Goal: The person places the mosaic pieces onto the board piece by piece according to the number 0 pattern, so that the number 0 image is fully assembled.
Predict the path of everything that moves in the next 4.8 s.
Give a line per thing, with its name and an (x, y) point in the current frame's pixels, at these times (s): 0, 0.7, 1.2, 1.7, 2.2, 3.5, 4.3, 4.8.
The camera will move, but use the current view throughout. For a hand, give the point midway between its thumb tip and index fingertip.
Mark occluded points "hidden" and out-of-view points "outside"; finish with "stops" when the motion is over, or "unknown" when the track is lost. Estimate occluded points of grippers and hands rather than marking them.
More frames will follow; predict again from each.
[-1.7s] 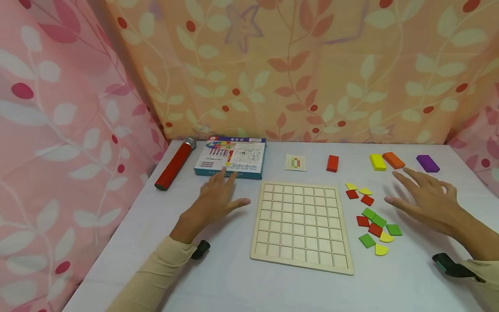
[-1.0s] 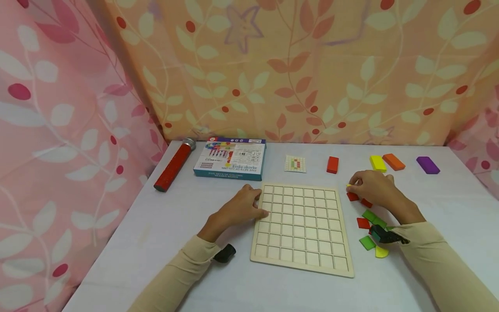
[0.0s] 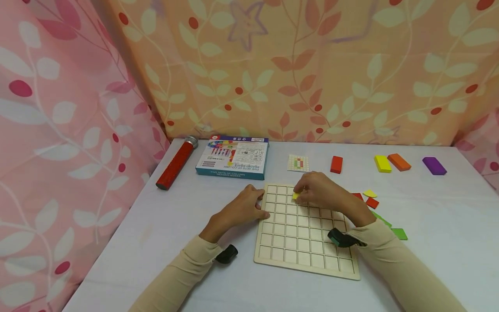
yellow quarter-circle tile: (370, 194) (370, 194) (370, 194) (371, 194) (372, 193) (316, 199) stops
right hand: (295, 198) (290, 203) (313, 196) (365, 191) (372, 192) (314, 201) (324, 196) (356, 198)

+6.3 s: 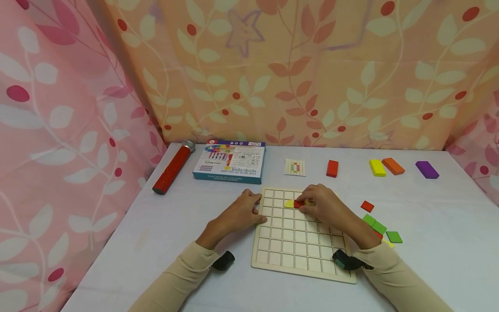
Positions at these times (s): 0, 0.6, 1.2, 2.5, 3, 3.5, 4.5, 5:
red square tile: (367, 206) (367, 206) (367, 206) (311, 215) stops
red square tile: (362, 228) (362, 228) (362, 228) (362, 228) (362, 228) (362, 228) (319, 224) (312, 225)
right hand: (297, 206) (332, 198) (362, 205) (305, 218) (307, 216) (342, 222) (313, 227) (311, 227)

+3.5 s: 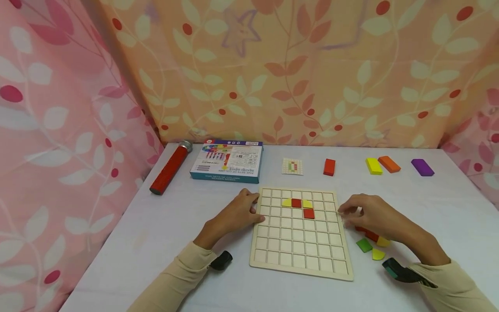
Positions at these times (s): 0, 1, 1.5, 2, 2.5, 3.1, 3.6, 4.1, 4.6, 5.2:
red square tile: (359, 228) (316, 223) (309, 224) stops
red square tile: (372, 236) (372, 236) (372, 236) (372, 236) (372, 236) (375, 234) (363, 228) (318, 227) (310, 234) (309, 235)
right hand: (339, 220) (311, 226) (308, 225) (312, 222) (353, 227) (372, 238) (361, 232) (314, 232) (307, 238) (324, 238)

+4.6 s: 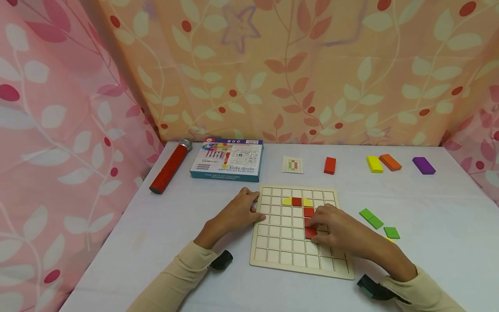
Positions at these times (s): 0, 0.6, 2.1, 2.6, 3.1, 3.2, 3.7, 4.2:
yellow quarter-circle tile: hidden hidden (345, 246) (312, 246) stops
right hand: (307, 237) (325, 237) (340, 252) (307, 250) (308, 251) (308, 251) (343, 229) (372, 225)

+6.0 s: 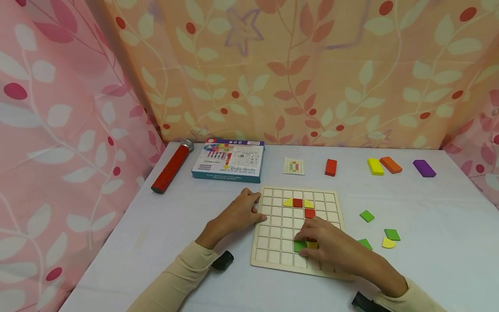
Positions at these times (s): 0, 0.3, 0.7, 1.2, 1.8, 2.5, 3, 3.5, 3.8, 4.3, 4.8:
yellow quarter-circle tile: (388, 244) (388, 244) (389, 244) (389, 244) (382, 239) (296, 241) (287, 244) stops
green square tile: (367, 216) (367, 216) (367, 216) (367, 216) (367, 216) (367, 216) (367, 216) (367, 215) (367, 215) (367, 215) (357, 208)
right hand: (295, 250) (296, 251) (333, 237) (385, 245) (378, 243) (292, 246) (283, 250) (317, 216) (352, 214) (364, 217) (355, 210)

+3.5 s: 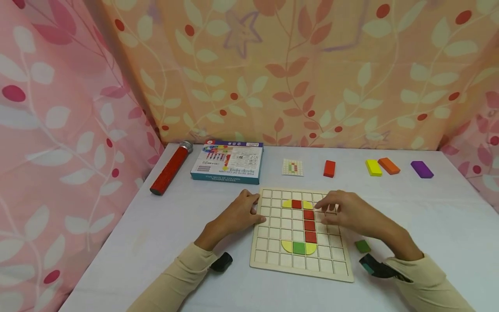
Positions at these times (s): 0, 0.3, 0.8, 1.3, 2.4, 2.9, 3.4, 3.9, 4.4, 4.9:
green square tile: (366, 216) (366, 216) (366, 216) (356, 208) (287, 212) stops
green square tile: (363, 246) (363, 246) (363, 246) (363, 246) (363, 246) (363, 246) (363, 246) (365, 249) (343, 233) (293, 224)
right hand: (316, 217) (351, 215) (363, 218) (353, 211) (284, 215) (291, 216) (336, 236) (362, 254) (338, 238) (290, 228)

